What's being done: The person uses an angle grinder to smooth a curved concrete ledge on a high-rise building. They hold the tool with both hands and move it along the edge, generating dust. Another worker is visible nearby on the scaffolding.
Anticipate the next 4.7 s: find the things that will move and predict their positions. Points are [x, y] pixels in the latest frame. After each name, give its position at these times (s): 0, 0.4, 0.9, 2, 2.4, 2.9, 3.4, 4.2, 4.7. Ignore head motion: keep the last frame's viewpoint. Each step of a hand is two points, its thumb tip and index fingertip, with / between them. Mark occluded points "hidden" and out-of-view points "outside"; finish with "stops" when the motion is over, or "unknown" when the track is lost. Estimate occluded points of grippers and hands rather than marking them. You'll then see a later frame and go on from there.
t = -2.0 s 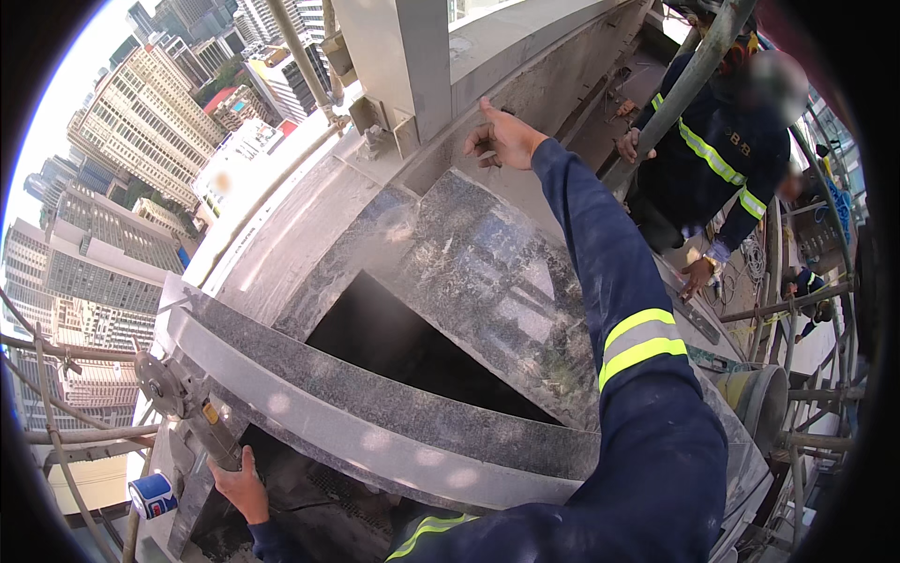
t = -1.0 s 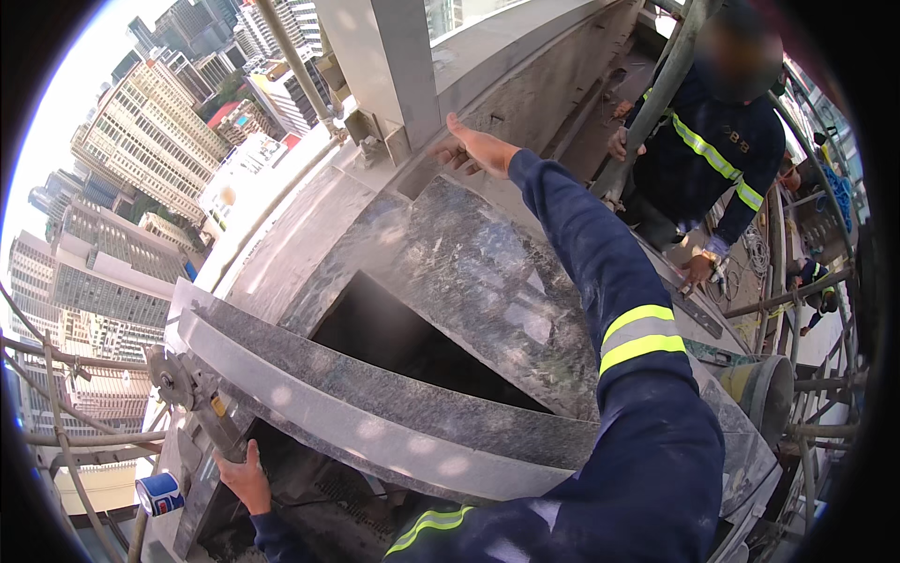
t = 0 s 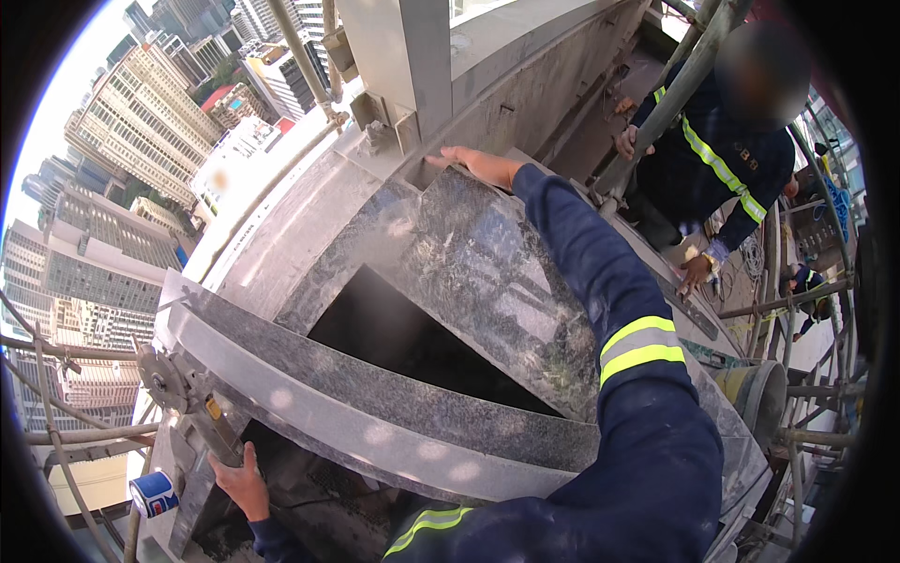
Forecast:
gray angle grinder: [198, 408] [196, 410] [196, 410] [193, 400] [196, 393] [192, 384] [191, 385] [237, 469] [293, 530]
left hand: [246, 444]/[221, 443] [243, 444]/[214, 441] [243, 445]/[214, 441] [241, 433]/[213, 431] [239, 431]/[211, 430] [244, 430]/[226, 416] [244, 432]/[229, 418] [295, 508]/[265, 505] outside/[327, 556]
right hand: [441, 150]/[425, 162] [441, 151]/[425, 167] [470, 119]/[451, 157] [523, 248]/[511, 211] [533, 276]/[518, 236] [550, 271]/[548, 243] [786, 226]/[712, 263] [425, 518]/[407, 493] [360, 561]/[354, 532]

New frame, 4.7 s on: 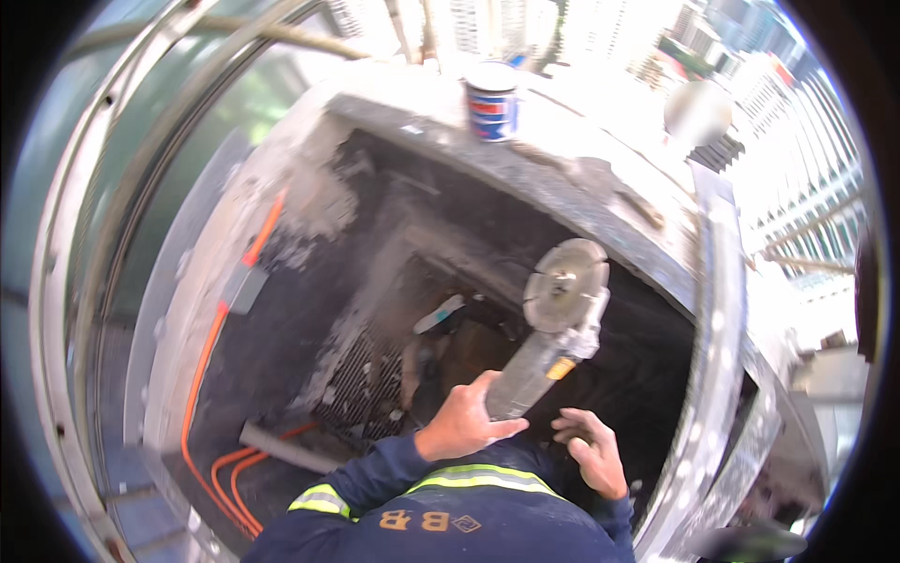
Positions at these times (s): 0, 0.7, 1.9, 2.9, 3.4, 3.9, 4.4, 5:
gray angle grinder: [548, 345] [587, 376] [684, 257] [640, 225] [620, 236] [618, 235] [604, 229] [602, 226]
left hand: [519, 424]/[505, 384] [534, 429]/[549, 387] [636, 293]/[645, 252] [598, 264]/[607, 212] [588, 275]/[596, 217] [585, 275]/[594, 217] [573, 269]/[580, 212] [564, 265]/[588, 249]
right hand: [561, 442]/[560, 413] [526, 443]/[566, 402] [661, 506]/[691, 497] [745, 478]/[756, 470] [785, 391]/[779, 386] [785, 401]/[780, 404] [757, 404]/[749, 402] [763, 409]/[752, 410]

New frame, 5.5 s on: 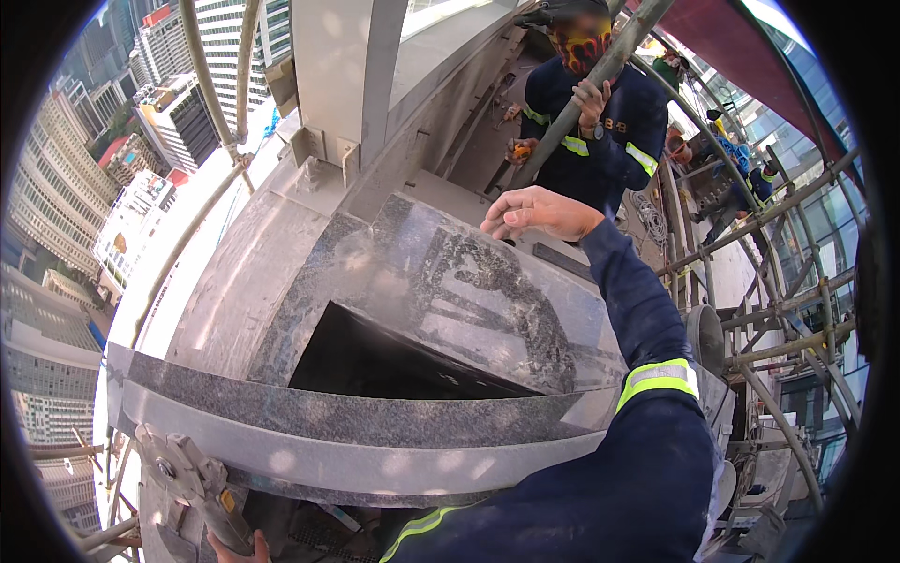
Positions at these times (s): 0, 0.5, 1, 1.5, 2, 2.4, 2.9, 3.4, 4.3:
gray angle grinder: [208, 497] [202, 502] [194, 519] [198, 516] [200, 510] [208, 496] [223, 496] outside outside
left hand: [256, 534]/[222, 522] [253, 537]/[211, 528] [244, 550]/[196, 544] [249, 546]/[206, 534] [252, 544]/[210, 533] [260, 543]/[210, 529] [279, 547]/[237, 538] outside outside
right hand: [502, 213]/[488, 221] [526, 178]/[520, 168] [507, 186]/[493, 163] [469, 210]/[451, 188] [456, 196]/[457, 196] [521, 79]/[460, 152] [481, 554]/[453, 504] [569, 540]/[542, 445] outside

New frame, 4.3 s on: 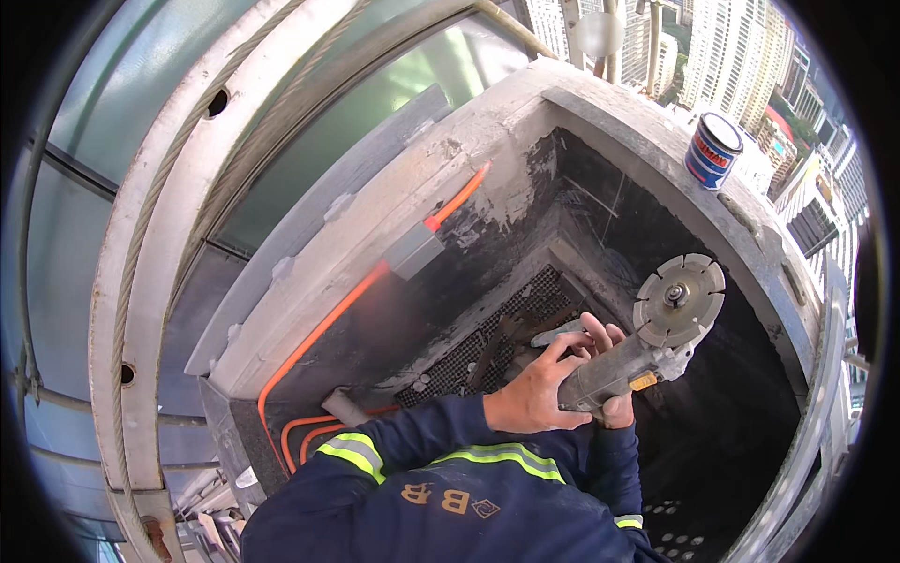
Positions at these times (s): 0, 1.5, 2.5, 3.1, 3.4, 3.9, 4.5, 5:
gray angle grinder: [631, 356] [489, 299] [460, 240] [392, 186] [400, 199] [403, 200] [400, 185] [407, 186]
left hand: [584, 424]/[597, 370] [451, 361]/[453, 330] [432, 322]/[445, 295] [379, 273]/[383, 256] [399, 259]/[408, 267] [402, 267]/[411, 275] [401, 262]/[410, 266] [394, 264]/[416, 261]
right hand: [609, 414]/[608, 322] [476, 287]/[491, 283] [470, 227]/[457, 240] [369, 219]/[379, 215] [397, 219]/[400, 228] [398, 225]/[400, 235] [384, 215]/[390, 216] [404, 209]/[403, 212]

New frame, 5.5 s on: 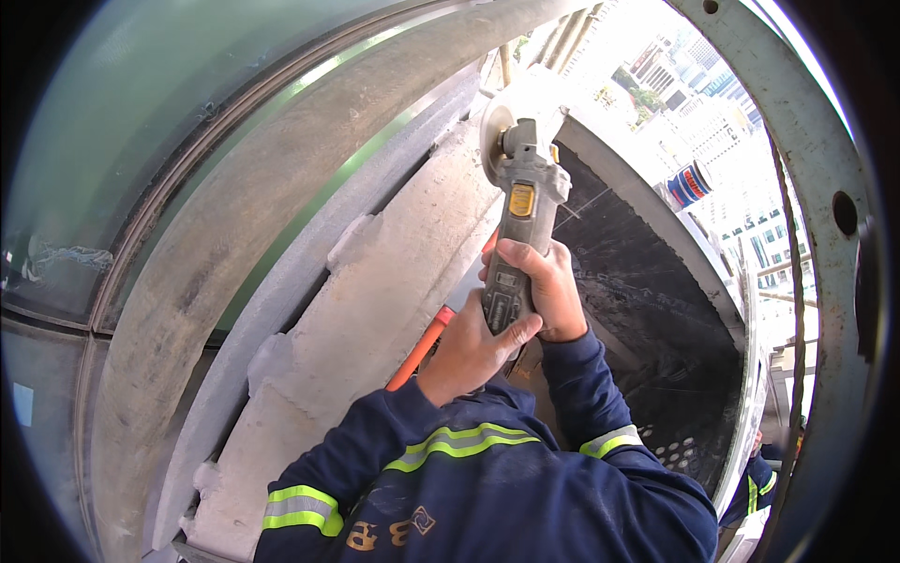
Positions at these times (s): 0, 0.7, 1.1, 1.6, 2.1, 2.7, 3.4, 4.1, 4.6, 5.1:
gray angle grinder: [525, 211] [495, 186] [491, 182] [485, 181] [484, 179] [487, 169] [482, 180] [488, 170] [489, 171] [484, 182]
left hand: [530, 319]/[516, 306] [499, 222]/[522, 250] [494, 211]/[518, 241] [490, 211]/[512, 239] [486, 209]/[509, 237] [493, 191]/[512, 222] [488, 208]/[507, 234] [491, 190]/[510, 220] [493, 190]/[512, 219] [491, 208]/[511, 240]
right hand: [513, 247]/[499, 246] [482, 195]/[479, 205] [478, 189]/[477, 205] [472, 192]/[474, 205] [472, 192]/[474, 198] [474, 174]/[472, 181] [469, 189]/[469, 196] [474, 173]/[473, 178] [476, 173]/[472, 181] [472, 192]/[469, 200]

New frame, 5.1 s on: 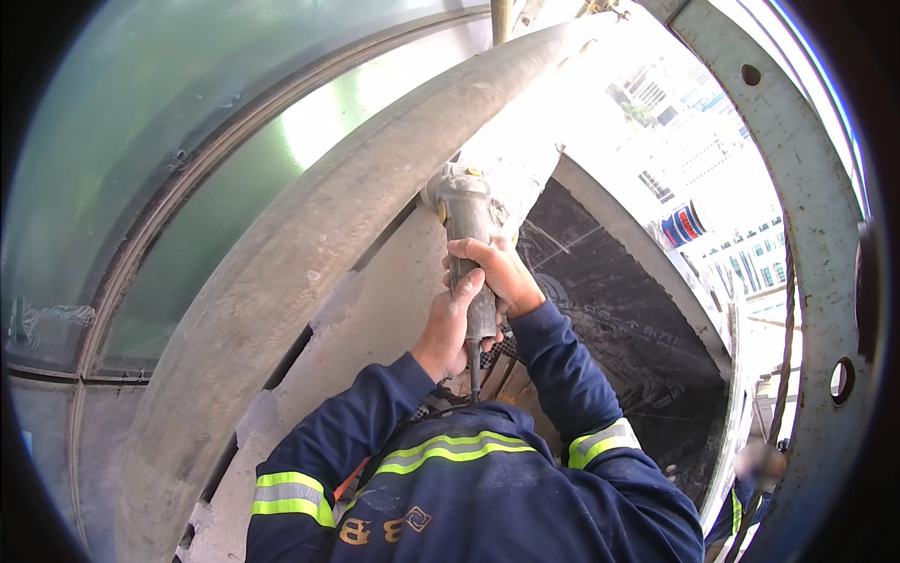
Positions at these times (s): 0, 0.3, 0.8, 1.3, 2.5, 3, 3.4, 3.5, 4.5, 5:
gray angle grinder: [468, 235] [469, 234] [472, 221] [473, 216] [471, 227] [472, 215] [469, 236] [467, 236] [469, 229] [470, 216]
left hand: [474, 266]/[494, 296] [474, 268]/[493, 296] [477, 249]/[497, 280] [477, 240]/[496, 269] [475, 256]/[492, 283] [476, 238]/[495, 266] [474, 267]/[493, 295] [473, 269]/[493, 297] [473, 257]/[494, 285] [473, 243]/[492, 269]
right hand: [456, 246]/[453, 251] [456, 247]/[453, 251] [461, 230]/[455, 235] [460, 222]/[457, 229] [460, 236]/[452, 239] [460, 222]/[454, 226] [457, 249]/[451, 250] [456, 251]/[450, 253] [458, 239]/[453, 240] [458, 225]/[454, 233]

